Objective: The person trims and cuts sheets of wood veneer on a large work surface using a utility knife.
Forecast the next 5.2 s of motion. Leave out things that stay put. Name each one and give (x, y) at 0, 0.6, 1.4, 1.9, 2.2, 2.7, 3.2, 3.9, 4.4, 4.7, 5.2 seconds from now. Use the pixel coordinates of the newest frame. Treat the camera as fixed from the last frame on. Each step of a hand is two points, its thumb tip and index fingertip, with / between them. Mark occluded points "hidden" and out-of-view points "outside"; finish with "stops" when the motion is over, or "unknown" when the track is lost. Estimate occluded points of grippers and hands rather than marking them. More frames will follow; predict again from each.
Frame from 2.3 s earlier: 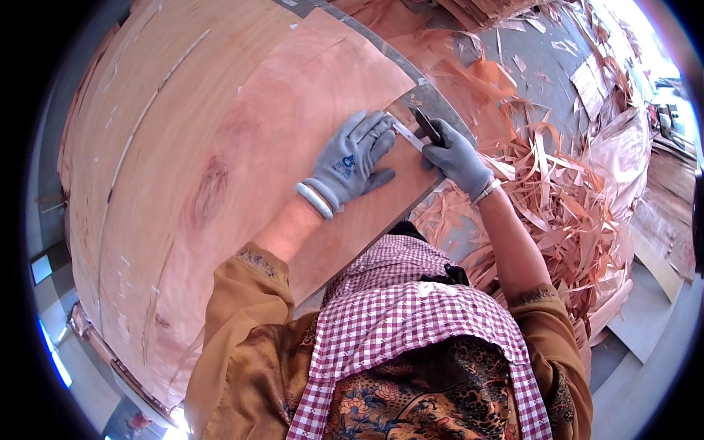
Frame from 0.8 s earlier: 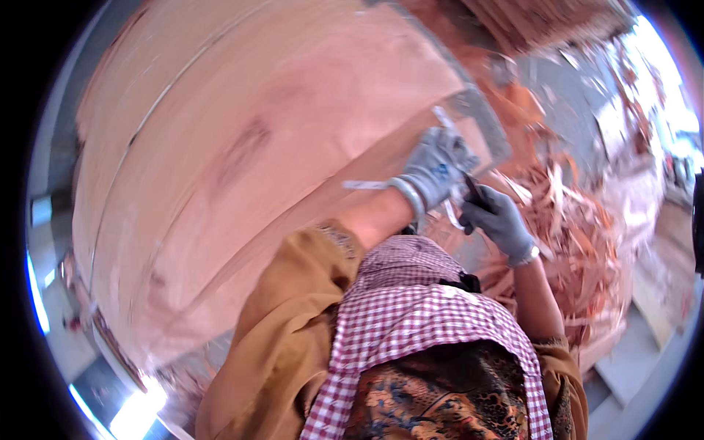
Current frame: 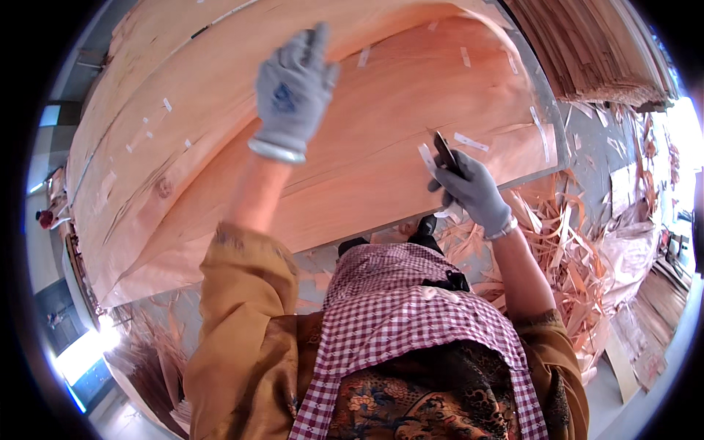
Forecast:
black utility knife: (445, 153) (391, 147) (469, 142) (471, 156) (424, 193) (226, 226) (194, 217) (315, 177) (313, 190) (260, 233) (174, 247)
white paper tape strip: (431, 165) (404, 189) (452, 153) (456, 173) (409, 205) (227, 240) (230, 250) (301, 190) (305, 201) (252, 242) (174, 255)
long narrow veneer strip: (288, 71) (188, 205) stops
left hand: (335, 77)/(331, 54) (369, 180)/(376, 153) (388, 207)/(395, 178) (448, 171)/(454, 150) (393, 197)/(402, 165) (207, 263)/(192, 244) (203, 246)/(194, 228) (249, 233)/(247, 208) (305, 211)/(306, 185) (285, 221)/(283, 198) (162, 273)/(153, 261)
right hand: (439, 174)/(435, 169) (388, 163)/(397, 165) (457, 164)/(454, 156) (458, 172)/(458, 172) (417, 210)/(413, 205) (224, 238)/(229, 234) (200, 229)/(207, 225) (309, 200)/(313, 197) (309, 210)/(318, 212) (257, 252)/(262, 247) (177, 261)/(183, 256)

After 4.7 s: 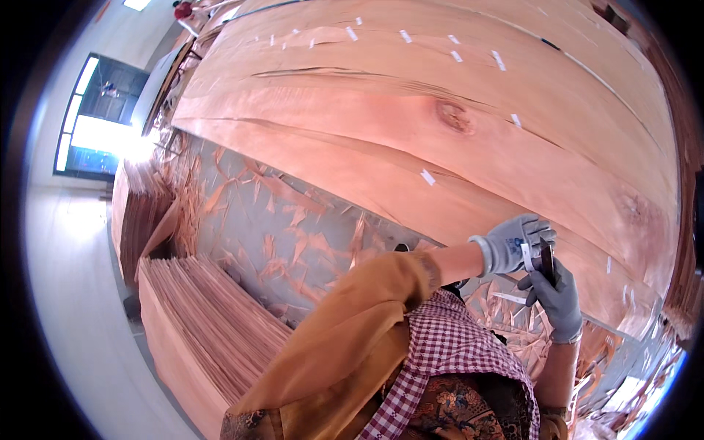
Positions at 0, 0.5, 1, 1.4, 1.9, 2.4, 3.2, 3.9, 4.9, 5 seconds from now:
black utility knife: (547, 262) (409, 174) (386, 239) (358, 148) (367, 147) (356, 135) (285, 116) (284, 148) (293, 136) (282, 130)
white paper tape strip: (528, 260) (409, 185) (381, 242) (366, 162) (379, 169) (366, 145) (301, 129) (300, 150) (305, 151) (296, 142)
left hand: (532, 257)/(545, 241) (324, 171)/(325, 150) (315, 198)/(322, 179) (317, 178)/(317, 153) (348, 169)/(356, 149) (314, 159)/(322, 142) (261, 150)/(265, 132) (279, 143)/(287, 128) (296, 158)/(305, 141) (274, 155)/(282, 139)
right hand: (532, 273)/(529, 269) (401, 190)/(405, 191) (377, 247)/(383, 247) (350, 159)/(355, 160) (360, 158)/(367, 160) (343, 145)/(350, 148) (275, 123)/(284, 126) (277, 154)/(281, 157) (284, 145)/(289, 147) (273, 139)/(280, 141)

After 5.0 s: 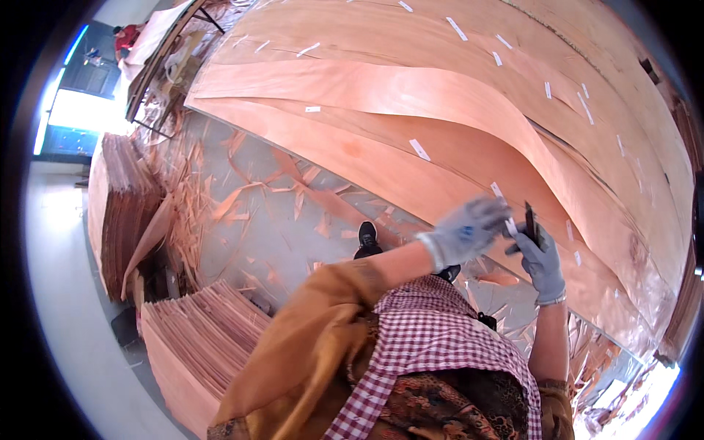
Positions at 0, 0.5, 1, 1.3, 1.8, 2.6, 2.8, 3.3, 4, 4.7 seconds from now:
black utility knife: (531, 224) (408, 130) (422, 141) (464, 64) (437, 71) (222, 71) (225, 47) (259, 37) (238, 39) outside
white paper tape strip: (512, 227) (404, 147) (407, 162) (405, 152) (349, 114) hidden hidden hidden hidden hidden
long narrow veneer strip: (523, 132) (523, 132) (523, 132) (473, 78) outside stops
left hand: (487, 242)/(500, 221) (358, 180)/(363, 154) (381, 170)/(394, 147) (375, 172)/(382, 144) (258, 247)/(258, 242) (185, 193)/(189, 186) (196, 225)/(201, 226) (172, 183)/(177, 182) (200, 63)/(205, 61) (230, 19)/(236, 18)
right hand: (518, 235)/(512, 233) (394, 145)/(397, 145) (413, 153)/(421, 146) (449, 72)/(459, 59) (427, 52)/(427, 58) (217, 80)/(221, 88) (221, 55)/(226, 60) (254, 42)/(261, 47) (235, 40)/(239, 41) outside

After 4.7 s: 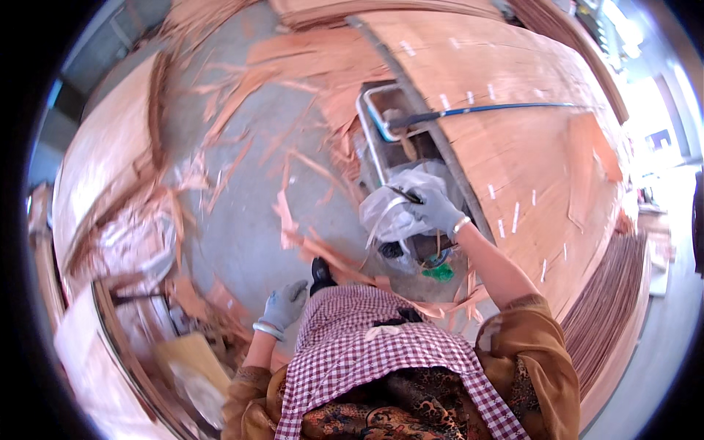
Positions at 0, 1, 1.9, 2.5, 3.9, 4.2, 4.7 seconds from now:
black utility knife: (407, 196) (440, 184) (399, 158) (378, 146) (534, 371) (547, 346) (529, 328)
long white paper tape strip: hidden (422, 246) (482, 211) hidden (528, 358) (542, 337) (526, 328)
left hand: (308, 295)/(309, 282) (377, 228)/(375, 232) (370, 98)/(374, 101) (266, 227)/(270, 224) (518, 348)/(531, 340) (513, 344)/(525, 334) (512, 345)/(528, 327)
right hand: (407, 206)/(403, 198) (441, 189)/(436, 178) (400, 152)/(395, 153) (377, 163)/(379, 158) (529, 374)/(528, 371) (541, 352)/(538, 349) (527, 337)/(527, 330)

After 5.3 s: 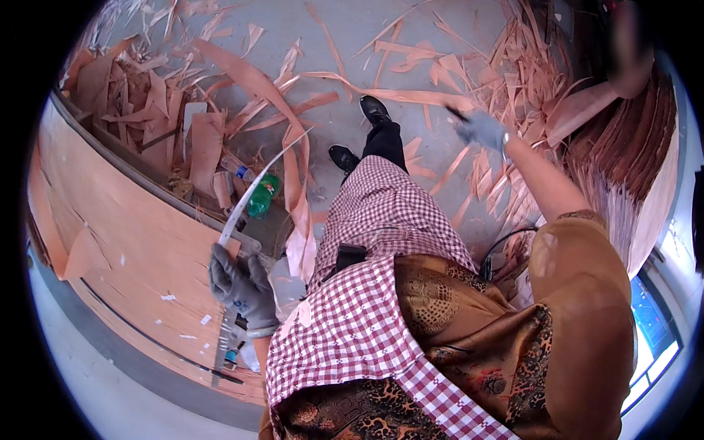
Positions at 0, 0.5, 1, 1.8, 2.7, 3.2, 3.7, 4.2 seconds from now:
black utility knife: (458, 114) (438, 123) (390, 140) (266, 195) (159, 175) (192, 187) (121, 162) (73, 127)
long white paper tape strip: (251, 192) (247, 190) (238, 225) (257, 219) (174, 198) (194, 203) (130, 161) (79, 132)
left hand: (251, 258)/(217, 245) (253, 257)/(218, 245) (268, 241)/(226, 236) (265, 239)/(231, 234) (211, 231)/(184, 228) (200, 212)/(175, 213) (139, 170)/(124, 182) (92, 153)/(84, 162)
right hand: (450, 132)/(458, 139) (427, 139)/(417, 143) (265, 189)/(244, 186) (275, 214)/(268, 208) (171, 175)/(168, 178) (190, 178)/(188, 173) (127, 164)/(129, 146) (80, 122)/(82, 122)

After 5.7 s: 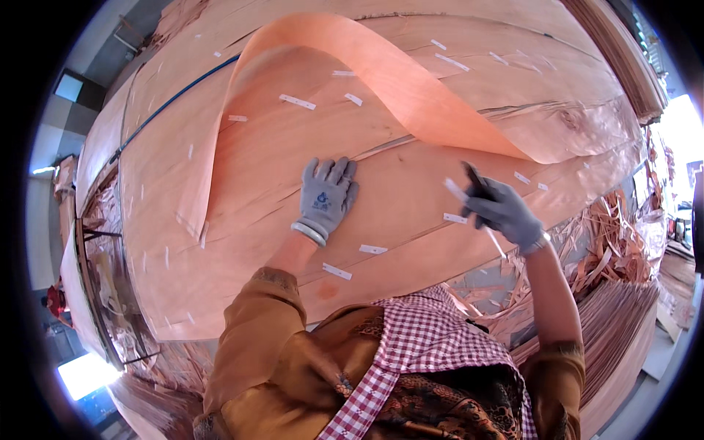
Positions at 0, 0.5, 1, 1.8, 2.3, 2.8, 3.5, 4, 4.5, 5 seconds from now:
black utility knife: (477, 184) (447, 92) (431, 125) (426, 130) (450, 109) (459, 106) (450, 120) (459, 116) (454, 121) (453, 118)
long white paper tape strip: (475, 212) (468, 168) (469, 181) (472, 180) (474, 170) (478, 174) (486, 179) (494, 173) stops
left hand: (352, 186)/(353, 165) (351, 189)/(349, 164) (355, 186)/(352, 160) (413, 179)/(403, 149) (415, 173)/(405, 144) (406, 159)/(403, 139) (405, 151)/(404, 147) (412, 148)/(410, 147) (417, 150)/(416, 144) (412, 141)/(410, 140)
right hand: (470, 201)/(466, 200) (442, 107)/(444, 108) (435, 134)/(434, 126) (433, 134)/(435, 133) (442, 120)/(445, 120) (452, 117)/(452, 121) (450, 130)/(457, 128) (460, 126)/(467, 129) (462, 131)/(464, 129) (459, 126)/(461, 124)

